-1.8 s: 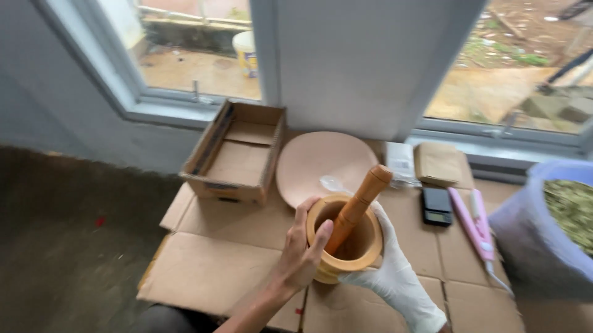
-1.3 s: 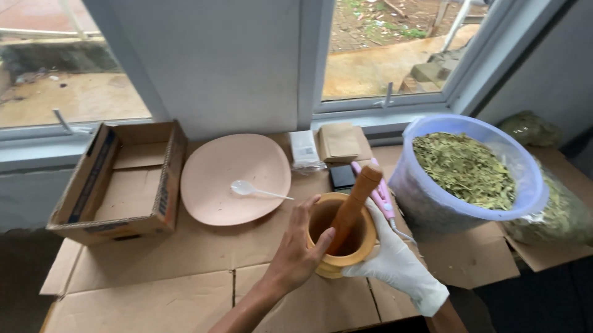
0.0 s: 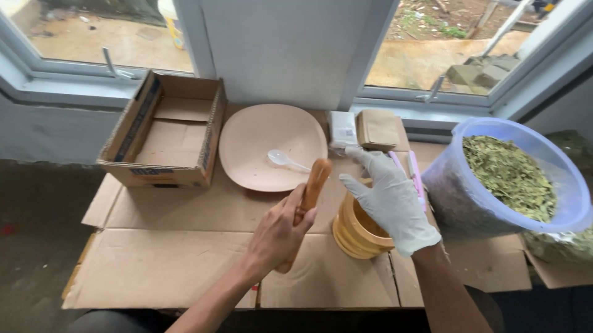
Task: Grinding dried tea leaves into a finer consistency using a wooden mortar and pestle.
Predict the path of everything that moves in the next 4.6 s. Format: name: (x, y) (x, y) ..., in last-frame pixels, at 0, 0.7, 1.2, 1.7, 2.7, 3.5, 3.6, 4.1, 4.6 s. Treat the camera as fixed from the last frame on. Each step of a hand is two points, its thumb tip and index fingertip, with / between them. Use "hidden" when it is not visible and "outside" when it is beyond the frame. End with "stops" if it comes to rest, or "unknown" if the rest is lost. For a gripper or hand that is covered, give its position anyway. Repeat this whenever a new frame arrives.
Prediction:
wooden mortar: (361, 229) (405, 211) (388, 202) (390, 208) (421, 197) (418, 196) (419, 198) (414, 194) (417, 191)
wooden pestle: (304, 213) (403, 176) stops
handful of dried tea leaves: hidden hidden hidden hidden (482, 179) (515, 155) (492, 163) (418, 201) (414, 195)
left hand: (314, 211)/(305, 182) (405, 250)/(405, 195) (397, 237)/(383, 199) (400, 244)/(379, 213) (428, 229)/(423, 169) (420, 229)/(405, 161) (420, 233)/(405, 162) (426, 227)/(403, 157) (425, 225)/(402, 155)
right hand: (344, 179)/(349, 149) (446, 181)/(432, 170) (412, 202)/(412, 186) (422, 204)/(418, 186) (479, 184)/(478, 173) (518, 155)/(511, 151) (495, 158)/(486, 151) (437, 191)/(431, 170) (473, 174)/(469, 155)

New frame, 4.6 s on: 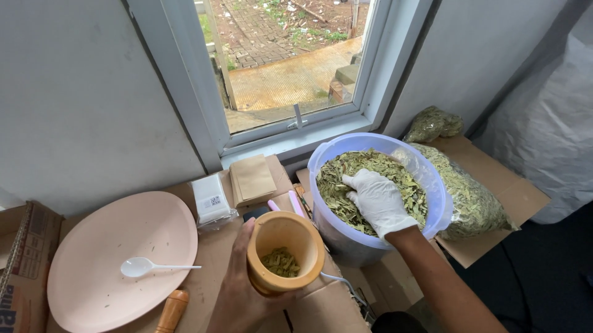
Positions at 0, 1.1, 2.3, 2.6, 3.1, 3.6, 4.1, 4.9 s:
left hand: (302, 292)/(250, 223) (303, 295)/(260, 223) (297, 295)/(254, 227) (296, 295)/(254, 228) (294, 299)/(251, 232) (295, 298)/(255, 229) (299, 296)/(259, 227) (304, 300)/(265, 229)
right hand: (351, 195)/(341, 176) (286, 234)/(280, 223) (358, 218)/(346, 183) (349, 204)/(342, 184) (352, 183)/(344, 175) (337, 193)/(329, 184) (342, 194)/(341, 194) (301, 231)/(290, 212)

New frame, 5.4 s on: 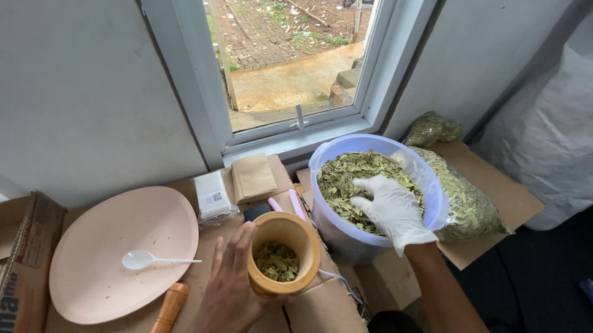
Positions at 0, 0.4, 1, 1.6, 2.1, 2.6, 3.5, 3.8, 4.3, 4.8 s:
wooden mortar: (283, 254) (284, 254) (282, 255) (272, 266) (264, 268) (262, 268) (275, 257) (274, 257) (270, 259) (269, 262)
handful of dried tea leaves: (276, 262) (276, 261) (274, 262) (269, 272) (251, 274) (247, 272) (268, 263) (268, 263) (264, 265) (263, 270)
left hand: (294, 296)/(252, 226) (294, 295)/(253, 225) (294, 293)/(256, 224) (294, 303)/(248, 235) (292, 301)/(245, 237) (289, 304)/(241, 239) (290, 297)/(243, 232) (289, 293)/(242, 231) (288, 293)/(239, 233) (290, 296)/(245, 230)
right hand: (354, 200)/(353, 180) (364, 186)/(359, 175) (380, 170)/(384, 159) (280, 254)/(271, 232) (278, 276)/(273, 254) (281, 255)/(270, 239) (338, 201)/(329, 195) (364, 207)/(364, 197) (375, 184)/(370, 176) (268, 249)/(259, 235)

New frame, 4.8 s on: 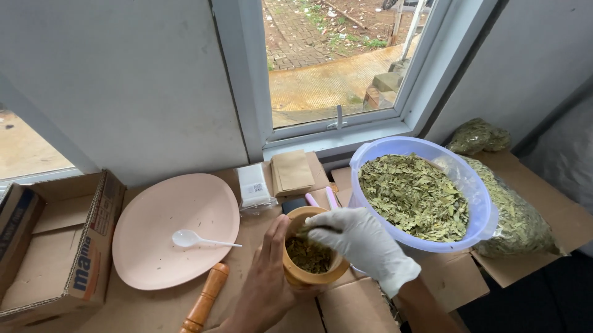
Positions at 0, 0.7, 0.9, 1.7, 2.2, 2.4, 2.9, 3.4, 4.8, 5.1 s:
wooden mortar: (313, 248) (311, 249) (306, 249) (209, 330) outside outside outside (207, 329) outside outside
wooden pestle: (205, 302) (205, 302) (205, 302) (205, 302) (201, 305) (169, 306) (265, 238) (236, 278) (181, 323) (189, 312)
handful of dried tea leaves: (309, 254) (307, 256) (300, 256) outside outside outside outside outside outside outside
left hand: (326, 286)/(287, 218) (323, 286)/(285, 218) (321, 286)/(280, 219) outside/(185, 276) (207, 324)/(210, 280) (181, 324)/(163, 275) outside/(154, 261) outside/(184, 271) outside/(156, 274) outside/(152, 274)
right hand: (309, 238)/(300, 224) (304, 248)/(296, 238) (344, 214)/(340, 208) (269, 283)/(285, 290) (252, 283)/(266, 248) (251, 273)/(261, 239) (278, 228)/(281, 204) (236, 275)/(245, 250) (158, 327)/(182, 322) (180, 299)/(194, 301)

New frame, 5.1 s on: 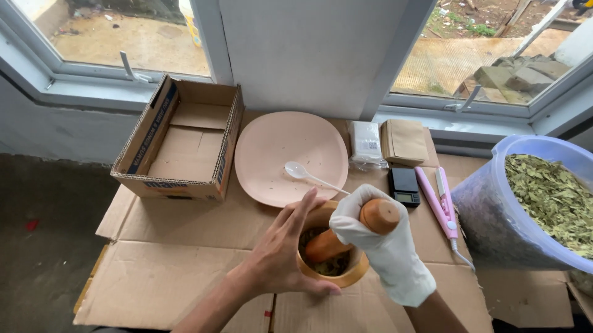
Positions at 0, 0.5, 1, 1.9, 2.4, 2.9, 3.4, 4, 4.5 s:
wooden pestle: (350, 232) (356, 230) (355, 224) (344, 238) (344, 228) (333, 224) (335, 216) (319, 230) (320, 226)
left hand: (337, 296)/(313, 189) (337, 296)/(313, 189) (337, 294)/(315, 188) (338, 296)/(315, 188) (339, 295)/(316, 189) (337, 293)/(321, 194) (336, 292)/(320, 195) (344, 288)/(328, 211) (334, 293)/(307, 186)
right hand: (335, 219)/(353, 225) (342, 214)/(359, 221) (334, 206)/(352, 215) (325, 231)/(342, 227) (317, 217)/(334, 217) (302, 210)/(317, 214) (309, 194)/(325, 211) (294, 218)/(308, 224) (294, 210)/(311, 219)

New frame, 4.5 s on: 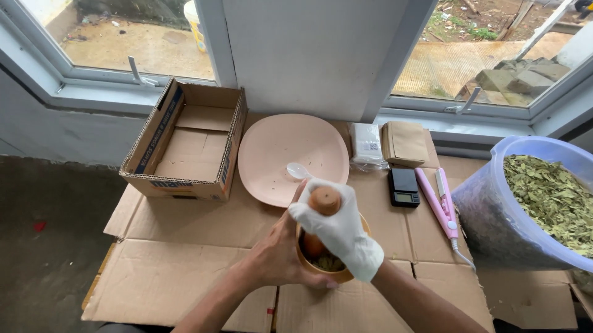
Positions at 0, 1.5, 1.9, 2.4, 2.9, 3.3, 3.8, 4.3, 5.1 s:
wooden pestle: (319, 222) (341, 213) (342, 217) (335, 231) (329, 231) (344, 217) (348, 216) (335, 211) (347, 226)
handful of dried tea leaves: (326, 262) (326, 253) (325, 253) (320, 258) (326, 265) (329, 256) (328, 255) (328, 253) (318, 248)
right hand: (294, 206)/(310, 215) (303, 209)/(310, 213) (309, 211)/(315, 215) (311, 225)/(326, 229) (303, 223)/(314, 228) (328, 202)/(340, 211) (328, 203)/(343, 210) (311, 196)/(323, 203) (322, 214)/(333, 218)

